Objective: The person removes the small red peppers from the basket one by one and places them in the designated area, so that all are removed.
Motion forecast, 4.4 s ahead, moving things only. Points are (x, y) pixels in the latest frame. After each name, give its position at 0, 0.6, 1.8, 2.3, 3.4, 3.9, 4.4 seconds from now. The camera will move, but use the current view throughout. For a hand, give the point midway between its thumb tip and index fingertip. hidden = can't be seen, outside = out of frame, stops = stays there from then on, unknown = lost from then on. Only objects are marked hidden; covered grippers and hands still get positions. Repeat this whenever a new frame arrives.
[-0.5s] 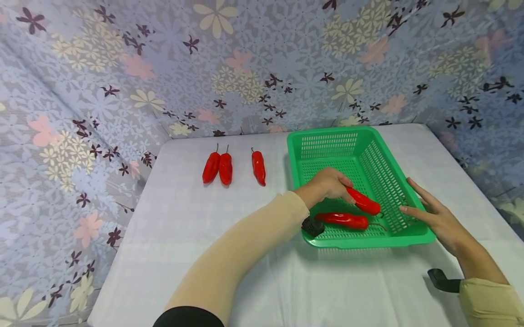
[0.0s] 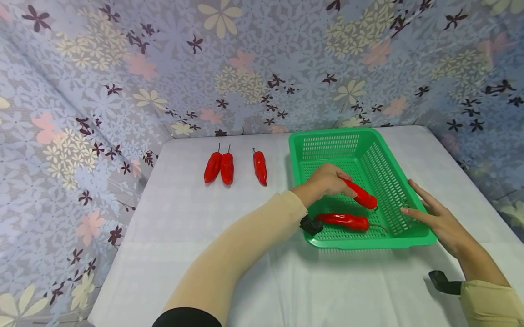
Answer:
red pepper: (359, 193) (353, 160) (248, 143) (238, 163) (241, 169) (242, 175) (242, 175)
left hand: (360, 188) (356, 159) (256, 143) (246, 159) (249, 155) (275, 143) (312, 148)

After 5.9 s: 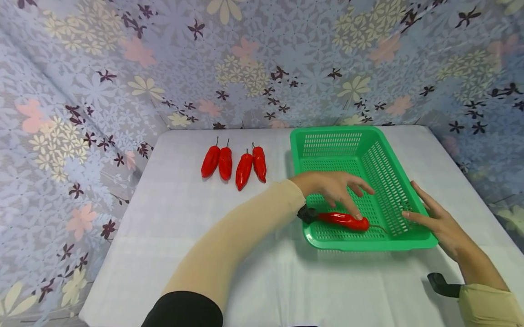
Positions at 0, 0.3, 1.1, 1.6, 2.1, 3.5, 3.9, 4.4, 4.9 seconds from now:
red pepper: (345, 221) (345, 221) (354, 232) (353, 220) (356, 171) (262, 134) (230, 137) (199, 151) (196, 161)
left hand: (373, 207) (375, 206) (368, 229) (366, 216) (365, 166) (269, 126) (236, 130) (205, 143) (202, 150)

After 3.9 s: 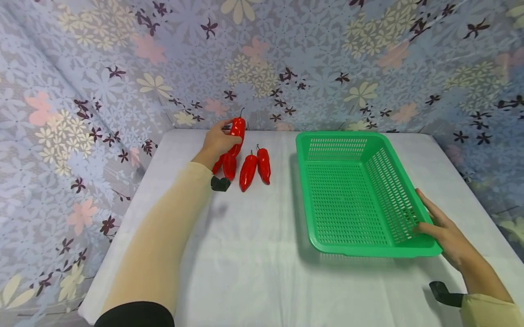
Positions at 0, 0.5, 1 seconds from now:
red pepper: (236, 137) (204, 151) (201, 160)
left hand: (242, 130) (211, 143) (207, 150)

